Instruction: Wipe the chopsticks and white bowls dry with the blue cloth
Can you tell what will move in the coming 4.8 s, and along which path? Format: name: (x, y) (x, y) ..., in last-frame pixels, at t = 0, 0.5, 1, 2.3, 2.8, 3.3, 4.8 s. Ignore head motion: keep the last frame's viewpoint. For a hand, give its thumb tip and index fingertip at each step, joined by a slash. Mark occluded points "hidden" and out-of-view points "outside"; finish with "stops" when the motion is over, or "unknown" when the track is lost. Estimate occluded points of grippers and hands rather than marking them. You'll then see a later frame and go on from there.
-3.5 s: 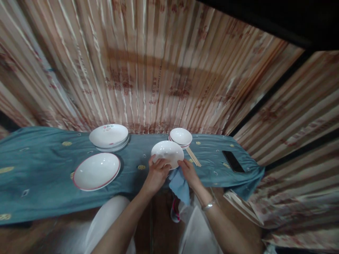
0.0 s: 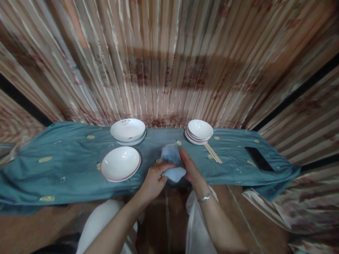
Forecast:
red-rimmed white bowl: (121, 164) (121, 164) (122, 163) (119, 161) (151, 159) (168, 157) (177, 165)
blue cloth: (173, 163) (160, 175) (142, 176) (141, 177) (168, 176) (187, 172) (178, 150)
left hand: (163, 177)/(176, 169) (150, 165)/(147, 150) unknown
right hand: (181, 148)/(172, 152) (161, 168)/(159, 163) (137, 168)/(137, 157) (138, 166)/(142, 155) (164, 162)/(167, 168) (185, 156)/(184, 161) (176, 157)/(175, 155)

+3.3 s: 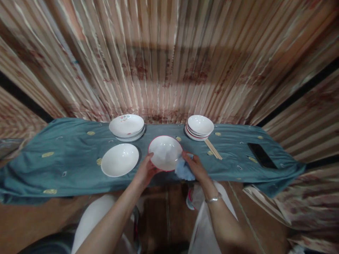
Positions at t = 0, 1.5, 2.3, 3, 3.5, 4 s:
red-rimmed white bowl: (165, 153) (174, 161) (175, 154) (176, 158) (174, 154) (180, 159)
blue cloth: (184, 169) (176, 146) (168, 162) (176, 151) (168, 160) (170, 147)
left hand: (154, 153)/(158, 153) (166, 158)/(167, 154) (165, 155)/(164, 151) (170, 157)/(167, 150) (167, 156)/(165, 150) (170, 156)/(169, 150)
right hand: (183, 153)/(182, 157) (174, 153)/(173, 152) (167, 166)/(164, 165) (175, 158)/(173, 154) (168, 166)/(165, 165) (170, 158)/(168, 144)

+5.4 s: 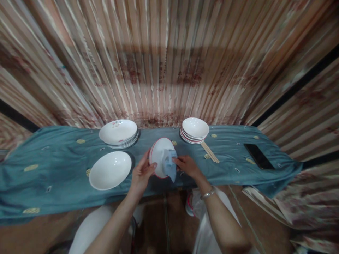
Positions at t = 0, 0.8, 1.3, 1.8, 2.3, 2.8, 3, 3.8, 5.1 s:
red-rimmed white bowl: (163, 157) (166, 165) (172, 176) (173, 179) (168, 165) (159, 156) (159, 155) (167, 161) (159, 160)
blue cloth: (169, 164) (176, 157) (173, 156) (170, 157) (174, 151) (167, 167) (164, 170) (168, 155) (163, 157)
left hand: (157, 163)/(150, 151) (156, 165)/(158, 158) (161, 167)/(165, 169) (166, 171)/(169, 170) (161, 167)/(161, 161) (153, 159)/(151, 153) (153, 159)/(150, 153) (160, 164)/(160, 158) (152, 162)/(145, 152)
right hand: (172, 158)/(176, 169) (178, 155)/(176, 157) (177, 156)/(173, 153) (174, 159)/(169, 152) (177, 153)/(176, 155) (169, 163)/(171, 172) (167, 167)/(170, 176) (170, 154)/(172, 153) (168, 164)/(163, 163)

